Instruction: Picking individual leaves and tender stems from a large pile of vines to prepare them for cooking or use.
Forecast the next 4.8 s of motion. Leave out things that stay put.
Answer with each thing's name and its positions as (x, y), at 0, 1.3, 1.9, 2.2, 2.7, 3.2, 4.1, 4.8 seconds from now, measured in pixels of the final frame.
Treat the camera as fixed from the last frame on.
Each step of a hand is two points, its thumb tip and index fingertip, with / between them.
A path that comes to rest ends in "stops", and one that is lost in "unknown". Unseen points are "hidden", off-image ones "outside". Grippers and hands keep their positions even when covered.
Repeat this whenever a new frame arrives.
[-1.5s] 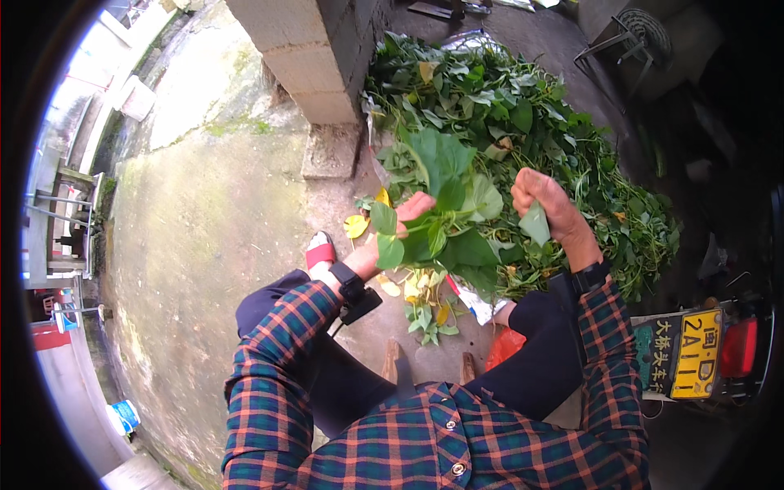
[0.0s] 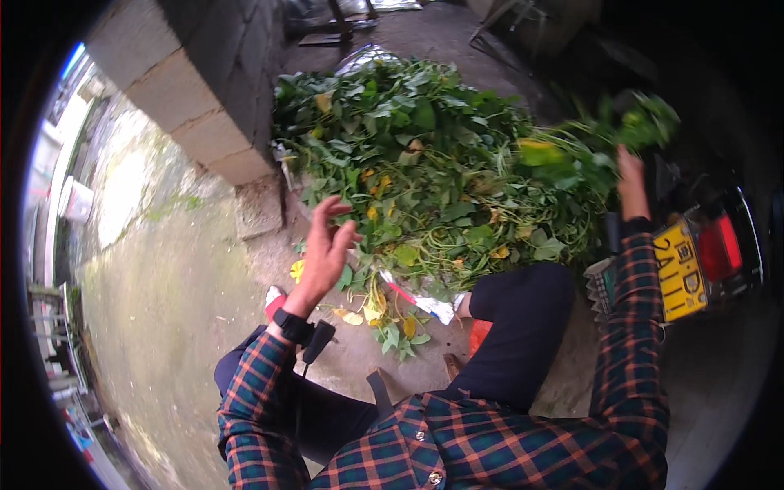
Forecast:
small handful of picked leaves: hidden hidden (450, 261) (450, 300) (442, 331) hidden hidden hidden
thin vine sprig: hidden (395, 230) (416, 241) (392, 251) (382, 249) (584, 192) hidden hidden
left hand: (350, 225)/(337, 199) (368, 278)/(367, 262) (370, 257)/(371, 252) (366, 248)/(370, 246) (373, 253)/(380, 249) (386, 268)/(387, 267) (379, 296)/(376, 290) (354, 296)/(347, 296)
right hand: (615, 140)/(611, 145) (392, 217)/(397, 208) (450, 194)/(448, 184) (463, 218)/(462, 216) (419, 288)/(418, 261) (607, 189)/(605, 191) (515, 336)/(529, 330) (415, 170)/(421, 162)

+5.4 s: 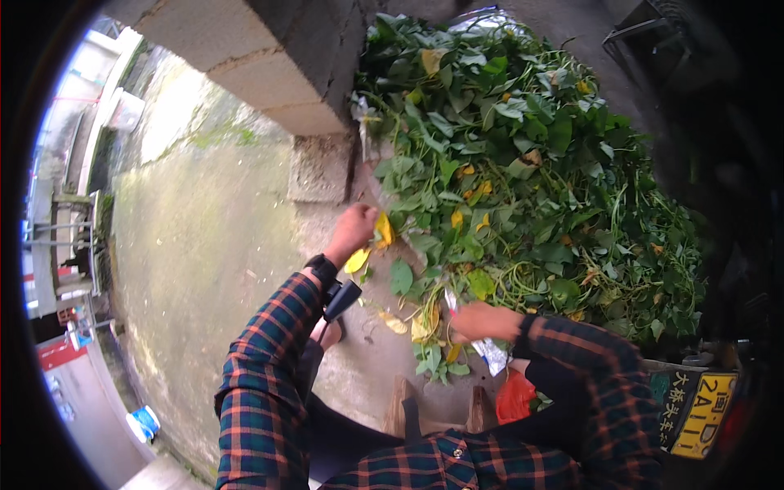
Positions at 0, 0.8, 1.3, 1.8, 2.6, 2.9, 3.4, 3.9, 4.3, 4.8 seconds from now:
white woven sack: (485, 350) (484, 326) (396, 264) (340, 422) stops
large pile of leafy vines: (521, 184) (536, 190) (525, 196) (505, 250) stops
broad-leaved vine bunch: hidden hidden hidden hidden (490, 206) (502, 285) (504, 399) (512, 382) (500, 372) (495, 357)
left hand: (374, 209)/(370, 213) (381, 143)/(382, 146) (382, 284)/(382, 290) (420, 382)/(407, 383) (437, 356)/(434, 346) (441, 329)/(429, 322) (488, 428)/(506, 410) (490, 395)/(498, 391) (480, 376)/(485, 367) (488, 385)/(494, 371)
right hand: (462, 337)/(467, 329) (556, 340)/(553, 345) (574, 333)/(574, 342) (603, 268)/(601, 271) (496, 219)/(507, 200) (494, 352)/(515, 325) (559, 412)/(538, 399) (515, 433)/(515, 425) (503, 428)/(479, 412) (496, 407)/(484, 401)

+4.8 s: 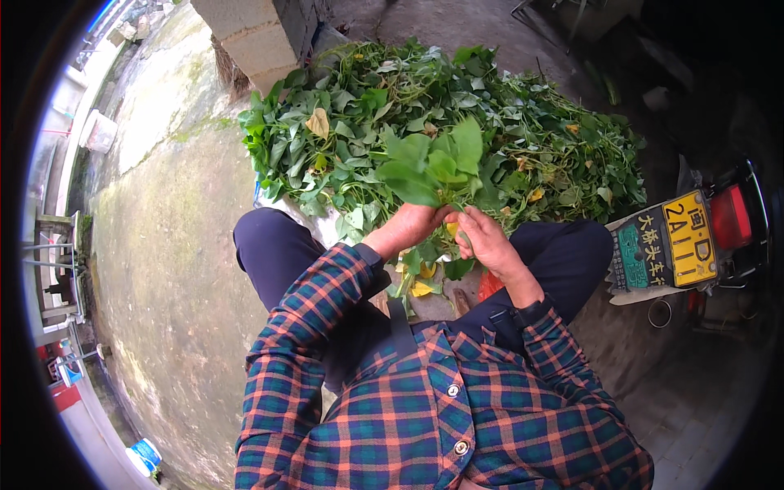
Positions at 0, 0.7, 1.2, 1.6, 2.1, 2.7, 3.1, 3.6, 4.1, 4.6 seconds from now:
broad-leaved vine bunch: (441, 174) (433, 160) (433, 176) (450, 185) (468, 206) (465, 228) (464, 235) (442, 213) (402, 218) (401, 231)
handful of picked leaves and stems: (461, 263) (469, 260) (427, 258) (438, 254) (458, 256) (526, 186) (512, 256) (536, 194) (498, 209) (482, 258)
left hand: (447, 209)/(448, 199) (445, 201)/(437, 205) (441, 218)/(443, 203) (436, 208)/(436, 198) (445, 218)/(448, 207) (444, 220)/(444, 214) (439, 222)/(438, 218) (431, 222)/(442, 208) (427, 224)/(437, 208) (437, 232)/(447, 206)
right hand: (460, 220)/(450, 227) (450, 217)/(440, 232) (434, 191)/(422, 198) (455, 222)/(447, 235) (477, 221)/(478, 209) (478, 217)/(479, 214) (481, 230)/(485, 224) (570, 155)/(556, 168) (477, 203)/(470, 193) (444, 244)/(457, 236)

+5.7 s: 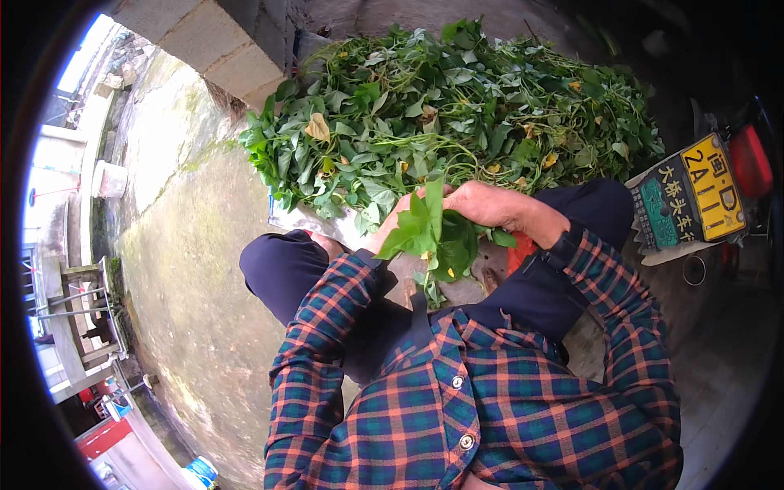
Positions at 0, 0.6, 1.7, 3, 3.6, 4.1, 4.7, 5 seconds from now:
broad-leaved vine bunch: (431, 230) (453, 244) (438, 213) (402, 123) (546, 108) hidden hidden hidden
handful of picked leaves and stems: (497, 235) (496, 257) (505, 240) (483, 187) hidden hidden hidden hidden
long-stemmed vine bunch: hidden hidden hidden hidden hidden (462, 126) (444, 119) (444, 162)
left hand: (443, 207)/(449, 189) (446, 218)/(453, 189) (435, 211)/(442, 194) (409, 123)/(427, 134) (394, 112)/(394, 114) (439, 198)/(433, 194) (441, 198)/(433, 201) (450, 155)/(436, 116)
right hand: (434, 202)/(446, 220) (459, 214)/(448, 223) (465, 206)/(467, 211) (462, 195)/(471, 176) (575, 93)/(577, 97) (463, 127)/(471, 128) (477, 109)/(474, 117) (468, 135)/(460, 145)

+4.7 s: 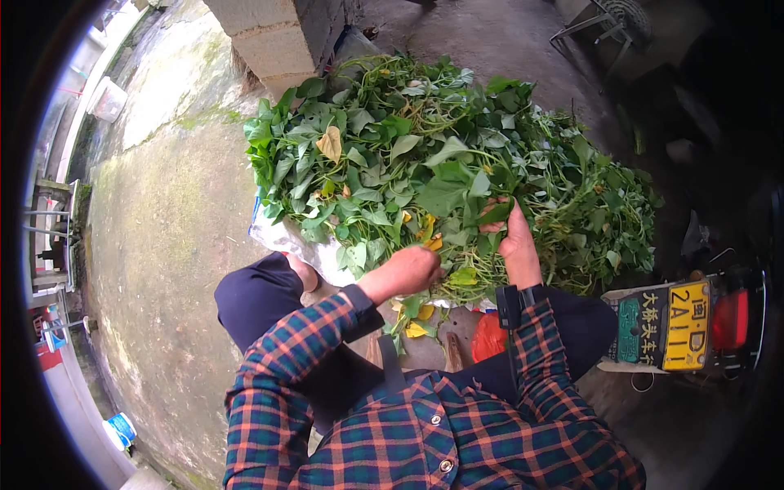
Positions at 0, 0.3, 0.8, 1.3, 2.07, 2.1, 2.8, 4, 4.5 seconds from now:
long-stemmed vine bunch: (468, 190) (461, 253) (442, 232) (440, 221) (471, 253) (469, 253) (452, 258) (461, 255) (457, 254)
handful of picked green leaves: hidden hidden (489, 323) (502, 317) (483, 325) (481, 324) (459, 335) (498, 277) (513, 286)
left hand: (439, 273)/(429, 270) (469, 246)/(470, 202) (464, 252)/(461, 245) (461, 262)/(453, 257) (458, 271)/(463, 256) (456, 268)/(462, 257) (452, 261)/(460, 245) (446, 264)/(434, 256) (442, 257)/(438, 250)
right hand: (504, 192)/(498, 199) (496, 235)/(484, 242) (489, 281)/(472, 283) (494, 310)/(496, 299) (474, 292)/(459, 284) (474, 292)/(459, 283) (468, 295)/(456, 303) (485, 276)/(499, 271) (539, 261)/(532, 265)

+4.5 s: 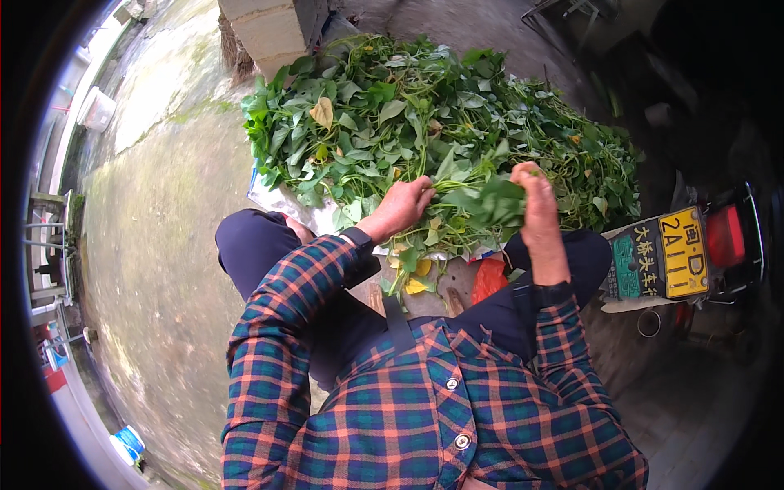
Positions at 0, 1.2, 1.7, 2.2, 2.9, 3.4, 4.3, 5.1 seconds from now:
long-stemmed vine bunch: (447, 190) (446, 186) (446, 169) (419, 177) (433, 207) (436, 214) (459, 221) (416, 193)
handful of picked green leaves: (502, 202) (514, 190) (552, 199) (509, 231) (498, 236) (492, 232) (527, 229) (537, 312)
left hand: (433, 193)/(429, 189) (428, 191)/(428, 200) (420, 181)/(423, 191) (392, 200)/(403, 197) (419, 208)/(420, 218) (418, 205)/(419, 214) (440, 241)/(446, 217) (410, 203)/(396, 194)
right hand: (523, 175)/(517, 180) (476, 203)/(480, 192) (570, 159)/(563, 161) (528, 185)/(515, 194) (481, 223)/(474, 206) (488, 228)/(491, 222) (511, 180)/(512, 186) (542, 294)/(536, 301)

